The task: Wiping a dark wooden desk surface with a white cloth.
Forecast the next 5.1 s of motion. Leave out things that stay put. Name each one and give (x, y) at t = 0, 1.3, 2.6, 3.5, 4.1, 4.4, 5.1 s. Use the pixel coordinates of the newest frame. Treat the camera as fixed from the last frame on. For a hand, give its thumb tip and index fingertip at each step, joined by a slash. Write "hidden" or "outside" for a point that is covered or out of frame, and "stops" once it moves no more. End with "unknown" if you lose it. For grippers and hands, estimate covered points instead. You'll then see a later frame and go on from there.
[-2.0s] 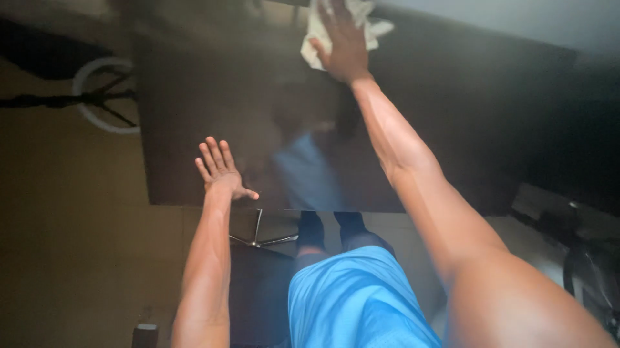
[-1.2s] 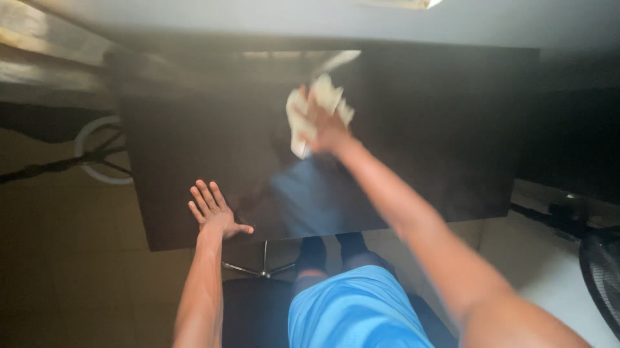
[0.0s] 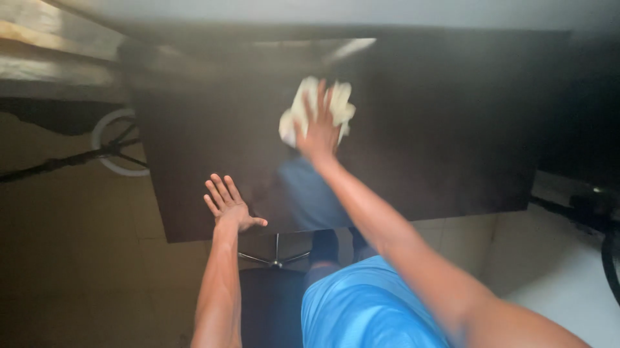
white cloth: (317, 113) (314, 175) (256, 83) (286, 180) (227, 190) (232, 189) (255, 210)
left hand: (267, 222)/(222, 177) (267, 220)/(226, 171) (264, 221)/(226, 170) (270, 216)/(204, 215) (272, 227)/(208, 216) (274, 226)/(210, 215) (263, 244)/(225, 241)
right hand: (295, 123)/(303, 91) (313, 197)/(295, 177) (244, 101)/(227, 78) (285, 199)/(266, 183) (237, 215)/(211, 208) (238, 210)/(211, 200) (261, 233)/(237, 223)

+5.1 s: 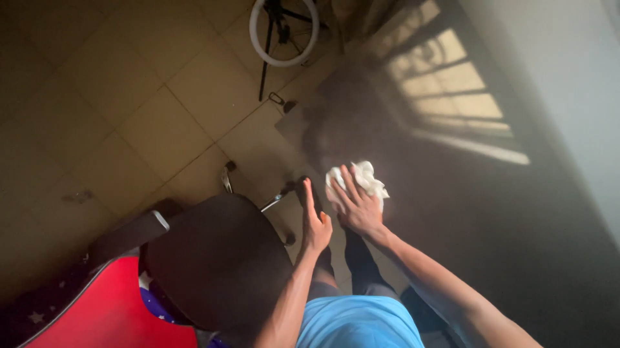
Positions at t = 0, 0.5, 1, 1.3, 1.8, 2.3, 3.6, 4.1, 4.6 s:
white cloth: (356, 188) (330, 144) (375, 221) (353, 156) (408, 170) (481, 223) (457, 311) (530, 341) (516, 260)
left hand: (324, 213)/(306, 182) (305, 155)/(295, 126) (345, 163)/(311, 130) (338, 159)/(305, 133) (329, 149)/(293, 129) (351, 175)/(331, 152) (414, 211)/(390, 191) (412, 207)/(392, 190) (417, 211)/(397, 193)
right hand: (336, 205)/(333, 181) (309, 164)/(306, 133) (353, 239)/(359, 208) (328, 167)/(340, 138) (387, 163)/(411, 147) (462, 212)/(494, 201) (452, 309)/(466, 298) (518, 324)/(546, 327) (498, 248)/(529, 256)

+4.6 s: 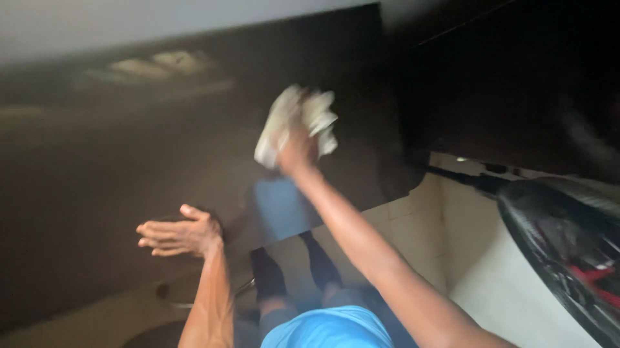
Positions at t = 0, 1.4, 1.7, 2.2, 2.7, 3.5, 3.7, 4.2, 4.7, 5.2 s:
white cloth: (296, 124) (361, 153) (355, 90) (247, 77) (234, 80) (254, 109) (252, 93) (263, 90) (263, 88) (354, 130)
left hand: (183, 206)/(144, 223) (201, 200)/(156, 217) (202, 203)/(157, 221) (203, 203)/(159, 221) (216, 202)/(170, 218) (212, 200)/(170, 216) stops
right hand: (276, 135)/(297, 109) (349, 168)/(355, 140) (335, 79)/(361, 73) (237, 96)/(237, 68) (213, 91)/(205, 62) (247, 126)/(226, 90) (240, 104)/(221, 71) (250, 102)/(227, 63) (249, 99)/(226, 56) (337, 141)/(342, 123)

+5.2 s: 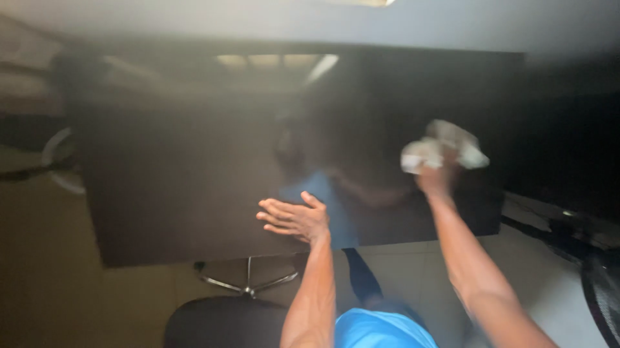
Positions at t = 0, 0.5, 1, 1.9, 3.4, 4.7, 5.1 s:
white cloth: (444, 150) (353, 90) (358, 84) (476, 185) (479, 209) (424, 104) (470, 208)
left hand: (304, 192)/(266, 201) (308, 196)/(271, 203) (300, 196)/(262, 204) (284, 205)/(249, 215) (282, 206)/(249, 217) (294, 201)/(262, 211) (295, 204)/(259, 213)
right hand: (424, 158)/(432, 141) (330, 102)/(346, 84) (341, 99)/(350, 66) (450, 183)/(473, 163) (480, 207)/(485, 199) (397, 122)/(394, 100) (442, 222)/(461, 199)

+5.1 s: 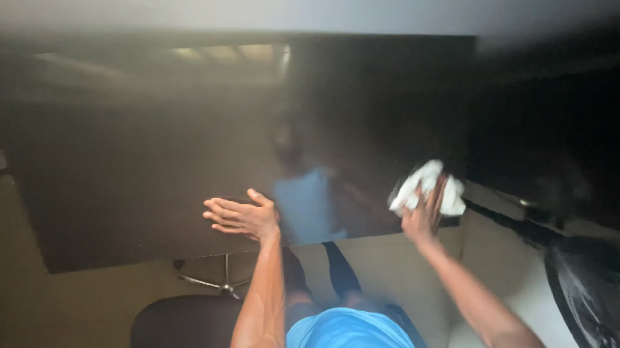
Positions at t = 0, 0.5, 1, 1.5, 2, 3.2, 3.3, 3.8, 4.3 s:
white cloth: (427, 190) (375, 122) (368, 148) (418, 110) (340, 189) (451, 186) (447, 195) (339, 164) (388, 184)
left hand: (250, 191)/(211, 200) (252, 191)/(213, 202) (246, 191)/(209, 202) (246, 192)/(210, 202) (240, 199)/(205, 211) (241, 200)/(204, 211) (239, 199)/(201, 212) (239, 200)/(202, 211) (248, 203)/(210, 213)
right hand: (402, 206)/(419, 182) (349, 145)/(342, 120) (348, 160)/(346, 135) (390, 131)/(392, 104) (340, 212)/(310, 189) (446, 195)/(449, 185) (439, 204)/(448, 197) (310, 178)/(311, 153) (364, 206)/(360, 176)

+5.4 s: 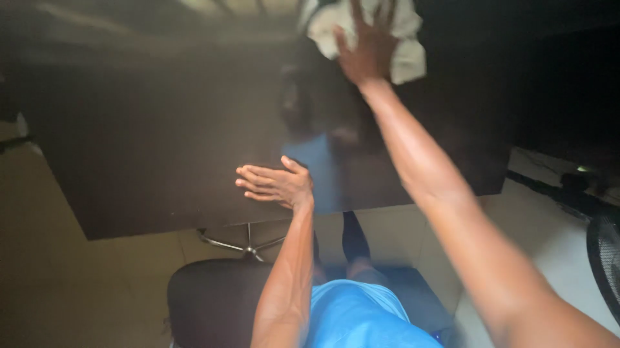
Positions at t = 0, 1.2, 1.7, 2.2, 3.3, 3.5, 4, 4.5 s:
white cloth: (368, 34) (265, 118) (376, 90) (236, 169) (79, 135) (103, 180) (166, 218) (276, 210)
left hand: (284, 157)/(243, 167) (227, 193)/(144, 195) (236, 207)/(151, 194) (232, 206)/(144, 202) (215, 202)/(135, 183) (217, 190)/(153, 183) (216, 260)/(200, 260) (182, 214)/(154, 241)
right hand: (336, 37)/(352, 0) (257, 150)/(262, 114) (341, 111)/(347, 74) (235, 200)/(215, 177) (56, 156)/(71, 141) (104, 212)/(74, 199) (187, 245)/(148, 252) (278, 234)/(249, 230)

